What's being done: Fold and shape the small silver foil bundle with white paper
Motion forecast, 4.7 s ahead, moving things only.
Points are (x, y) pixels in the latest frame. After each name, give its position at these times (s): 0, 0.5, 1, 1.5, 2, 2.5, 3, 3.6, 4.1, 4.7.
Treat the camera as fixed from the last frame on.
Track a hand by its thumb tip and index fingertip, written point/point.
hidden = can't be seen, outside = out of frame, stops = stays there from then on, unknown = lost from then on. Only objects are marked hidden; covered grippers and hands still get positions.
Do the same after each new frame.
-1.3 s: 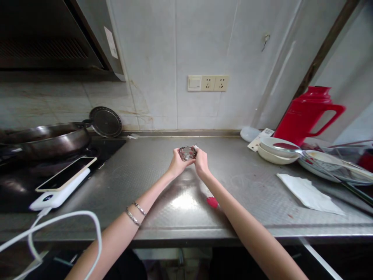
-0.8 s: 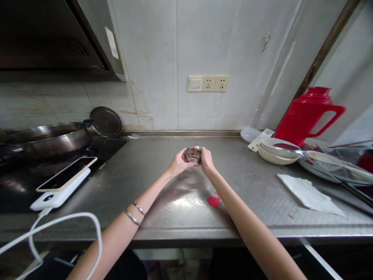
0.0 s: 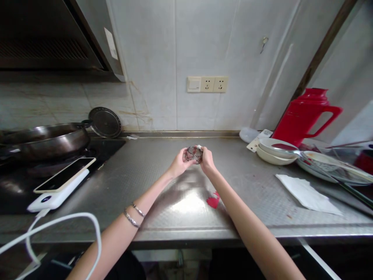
small shiny silver foil bundle: (193, 155) (189, 154) (194, 154) (189, 154) (186, 153) (189, 153) (184, 152) (185, 151) (186, 156) (185, 151)
small piece of white paper: (199, 147) (196, 146) (200, 147) (196, 147) (195, 138) (188, 146) (192, 148) (182, 156) (181, 149) (199, 149)
left hand: (198, 162)/(191, 149) (197, 162)/(187, 150) (198, 163)/(188, 147) (196, 163)/(186, 151) (193, 160)/(183, 151) (193, 161)/(189, 150) (192, 158)/(185, 149) (192, 162)/(184, 149) (195, 164)/(188, 150) (191, 159)/(183, 147)
right hand: (200, 148)/(194, 147) (197, 147)/(190, 147) (200, 147)/(194, 147) (197, 147)/(190, 148) (196, 139)/(192, 146) (192, 146)/(188, 149) (197, 154)/(190, 151) (189, 163)/(179, 158) (187, 153)/(178, 153) (199, 146)/(201, 154)

